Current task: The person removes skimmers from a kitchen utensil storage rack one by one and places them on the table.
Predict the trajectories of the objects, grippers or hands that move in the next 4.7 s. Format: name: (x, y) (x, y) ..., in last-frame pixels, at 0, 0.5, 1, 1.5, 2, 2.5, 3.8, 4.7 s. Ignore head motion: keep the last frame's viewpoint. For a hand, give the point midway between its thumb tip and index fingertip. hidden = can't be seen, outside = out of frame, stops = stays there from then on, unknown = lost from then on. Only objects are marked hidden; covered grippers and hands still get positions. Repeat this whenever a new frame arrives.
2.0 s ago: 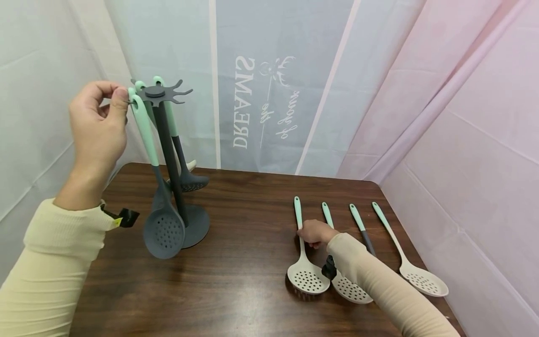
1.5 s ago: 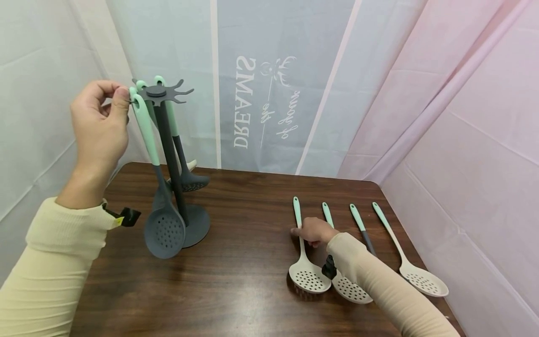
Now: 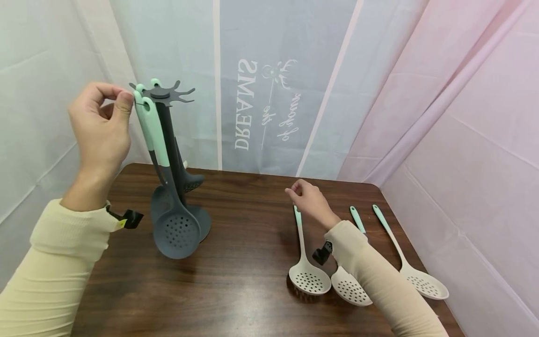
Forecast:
gray rotating utensil rack: (175, 163) (176, 163) (177, 163) (173, 152) (169, 163) stops
left hand: (131, 91) (132, 91) (132, 93) (133, 95) (133, 95) (118, 88) (128, 88) (127, 88)
right hand: (292, 193) (276, 182) (256, 175) (241, 172) (221, 172) (197, 178) (187, 196) (188, 197)

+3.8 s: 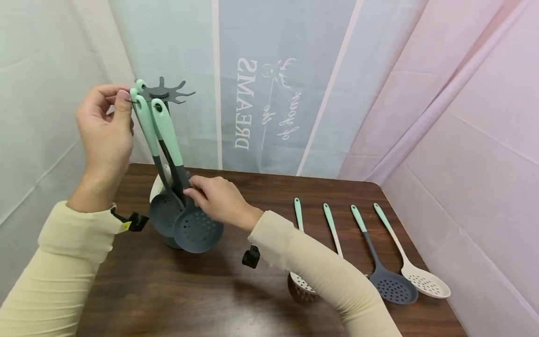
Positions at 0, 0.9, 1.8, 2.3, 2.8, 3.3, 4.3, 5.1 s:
gray skimmer with mint handle: (184, 179) (184, 181) (183, 182) (186, 183) (195, 182) (209, 179) (228, 182) (236, 193)
right hand: (189, 196) (191, 198) (187, 199) (190, 199) (202, 197) (214, 192) (229, 193) (238, 201)

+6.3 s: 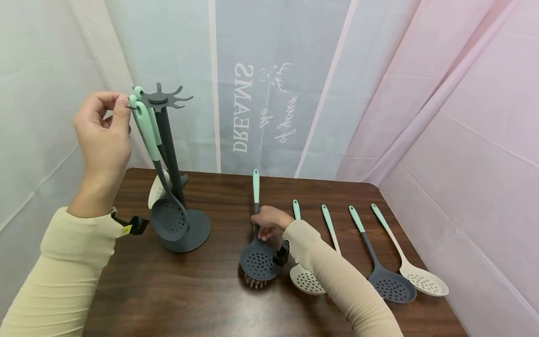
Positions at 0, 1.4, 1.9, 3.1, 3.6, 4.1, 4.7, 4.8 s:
gray skimmer with mint handle: (257, 223) (258, 234) (258, 236) (258, 237) stops
right hand: (257, 223) (261, 238) (261, 243) (265, 241) (266, 230) (264, 224) (259, 210) (257, 208)

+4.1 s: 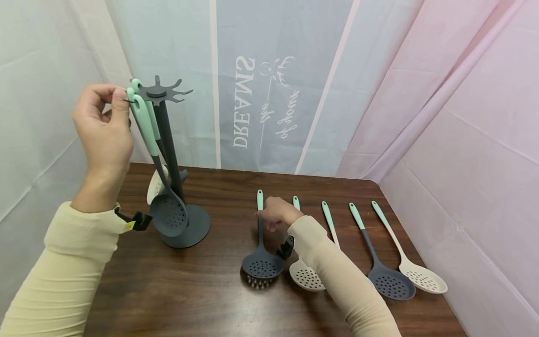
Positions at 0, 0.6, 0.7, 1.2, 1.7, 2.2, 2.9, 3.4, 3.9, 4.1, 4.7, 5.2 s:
gray skimmer with mint handle: (161, 173) (161, 173) (161, 173) (161, 173) (161, 173) (161, 173) (161, 173) (161, 173) (182, 180) stops
left hand: (124, 86) (124, 87) (123, 88) (123, 89) (125, 90) (128, 94) (129, 95) (137, 102) (118, 95) (108, 88) (117, 91) (118, 93)
right hand: (264, 221) (259, 207) (257, 205) (245, 197) (232, 189) (225, 187) (204, 180) (184, 170) (182, 172) (182, 172) (182, 178) (184, 179)

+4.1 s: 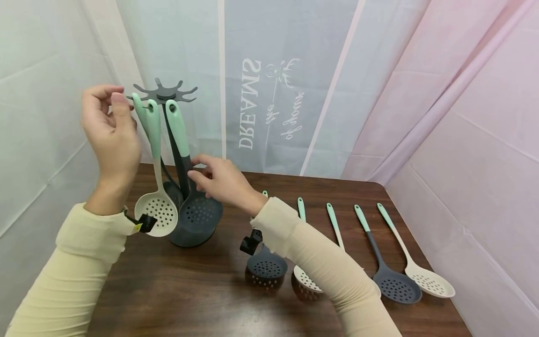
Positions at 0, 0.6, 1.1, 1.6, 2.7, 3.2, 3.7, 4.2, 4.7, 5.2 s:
gray skimmer with mint handle: (189, 171) (190, 171) (190, 170) (189, 170) (214, 173) (220, 186) (225, 203) (225, 217) (225, 227) (224, 230)
right hand: (189, 170) (189, 175) (191, 176) (192, 176) (216, 175) (223, 183) (228, 195) (227, 208) (227, 217) (227, 220)

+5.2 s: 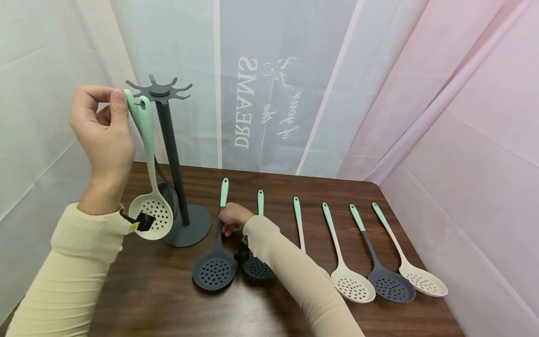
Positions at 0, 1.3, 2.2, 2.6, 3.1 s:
left hand: (121, 88) (117, 90) (142, 124) (148, 135) unknown

